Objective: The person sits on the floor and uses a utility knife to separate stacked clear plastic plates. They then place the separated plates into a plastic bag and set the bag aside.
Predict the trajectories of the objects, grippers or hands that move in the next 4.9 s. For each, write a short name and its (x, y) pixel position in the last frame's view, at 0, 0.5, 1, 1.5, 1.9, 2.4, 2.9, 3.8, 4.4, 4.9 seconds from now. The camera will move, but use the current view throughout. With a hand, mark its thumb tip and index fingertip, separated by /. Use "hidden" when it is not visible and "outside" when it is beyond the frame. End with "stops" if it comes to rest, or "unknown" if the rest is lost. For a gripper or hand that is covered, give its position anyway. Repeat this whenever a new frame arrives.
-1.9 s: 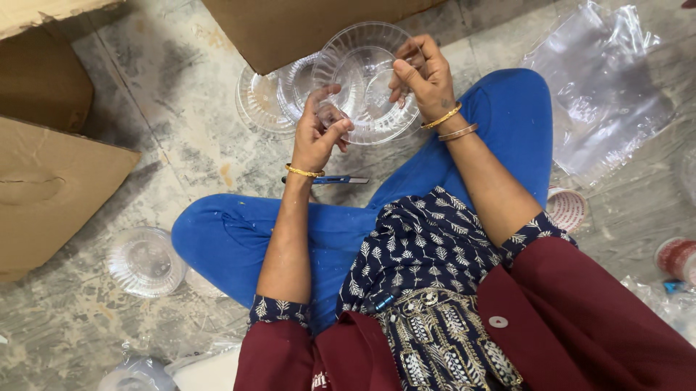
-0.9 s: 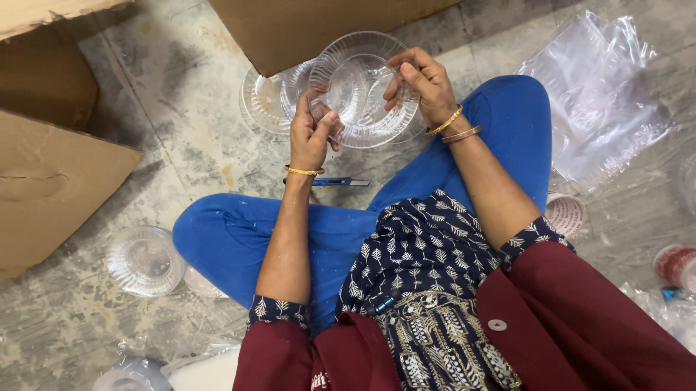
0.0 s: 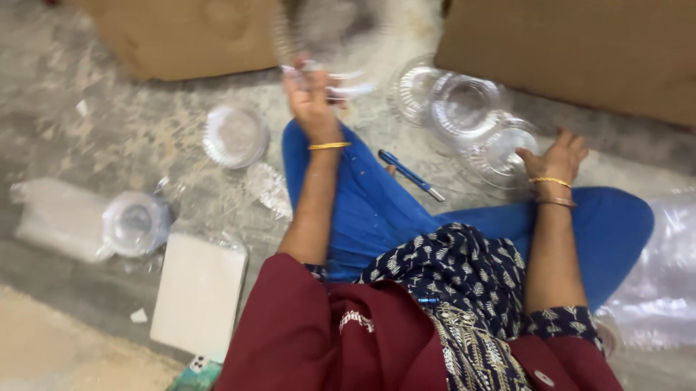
clear plastic plate: (332, 38) (231, 134) stops
clear plastic plate: (503, 154) (503, 154) (554, 123) (477, 153) (482, 145) (476, 150) (462, 141) (435, 110) stops
bundle of clear plastic bags: (652, 272) (652, 272) (652, 272) (652, 272) (652, 272) (652, 272) (652, 272) (652, 272) (663, 236) (654, 234)
left hand: (317, 71)/(301, 55) (224, 145)/(192, 158) (327, 92)/(326, 86) (435, 138)/(451, 112) (435, 138)/(444, 108) (432, 136)/(444, 110) (414, 131)/(422, 104) (415, 130)/(416, 95) (410, 132)/(411, 99) (411, 139)/(412, 106)
right hand: (517, 150)/(562, 126) (530, 151)/(540, 136) (573, 140)/(589, 141) (515, 148)/(519, 134) (516, 153)/(514, 143) (510, 150)/(501, 143) (505, 128)/(512, 122) (591, 243)/(637, 229) (601, 236)/(666, 216) (589, 239)/(661, 221)

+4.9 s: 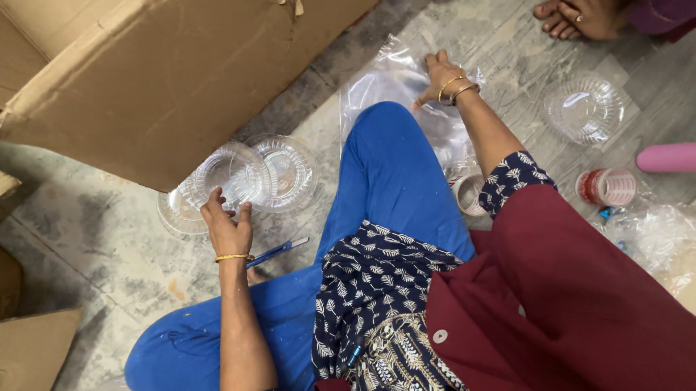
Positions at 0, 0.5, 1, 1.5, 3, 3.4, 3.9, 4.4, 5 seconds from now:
bundle of clear plastic bags: (408, 103) (413, 114) (394, 62) (195, 301) (219, 359) (217, 362) (229, 338) (235, 314) (229, 344)
left hand: (248, 205)/(218, 188) (251, 195)/(221, 178) (253, 167)/(243, 149) (139, 377)/(132, 367) (241, 360)/(227, 359) (295, 346)/(257, 355) (200, 357)/(204, 337) (182, 355)/(201, 335) (221, 351)/(211, 342)
right hand: (411, 112)/(423, 55) (413, 104)/(413, 86) outside (229, 252)/(221, 195) (251, 257)/(212, 211) (256, 260)/(220, 228) (262, 252)/(211, 239) (253, 252)/(222, 225) (261, 265)/(244, 237)

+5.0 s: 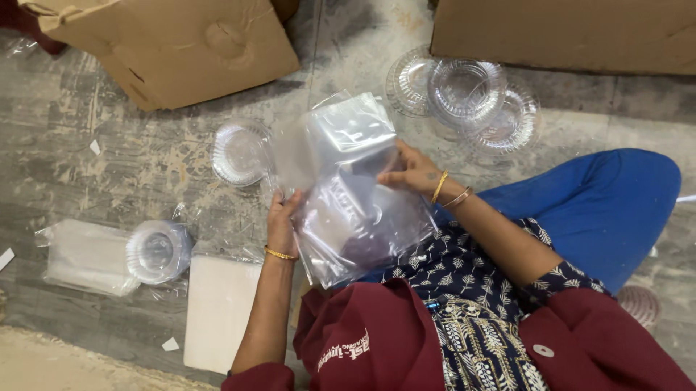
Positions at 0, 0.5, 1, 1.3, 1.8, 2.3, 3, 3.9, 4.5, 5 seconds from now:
bundle of clear plastic bags: (348, 190) (341, 195) (280, 184) (282, 184) (301, 197) (335, 176) (344, 183) (394, 216) (456, 203) (421, 130)
single clear plastic bag: (680, 223) (680, 223) (688, 219) (692, 205) (356, 158) (344, 166) hidden hidden hidden hidden
left hand: (297, 197)/(292, 187) (301, 211)/(296, 199) (264, 199)/(262, 190) (266, 196)/(265, 185) (290, 201)/(285, 188) (288, 195)/(293, 184) (316, 196)/(307, 181) (312, 203)/(317, 198) (389, 206)/(399, 184) (396, 167)/(383, 149)
right hand: (381, 178)/(387, 151) (370, 189)/(372, 152) outside (675, 197)/outside (384, 200)/(359, 182) (374, 215)/(332, 211) (377, 159)/(379, 128) (423, 167)/(411, 166) (473, 176)/(458, 180) (444, 159)/(437, 142)

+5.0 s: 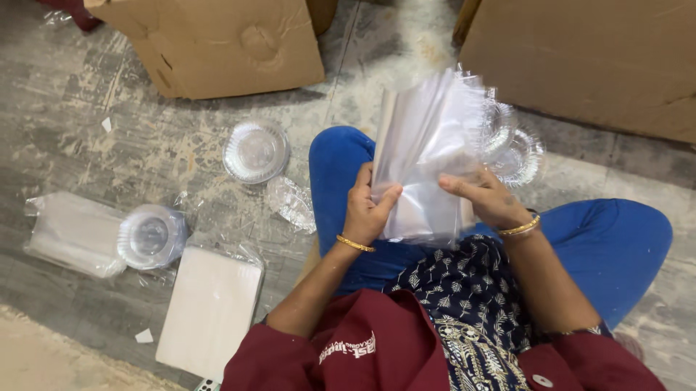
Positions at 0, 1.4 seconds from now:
bundle of clear plastic bags: (430, 157) (516, 218)
left hand: (401, 189)/(391, 170) (436, 204)/(450, 195)
right hand: (448, 188)/(442, 171) (611, 212)/(565, 200)

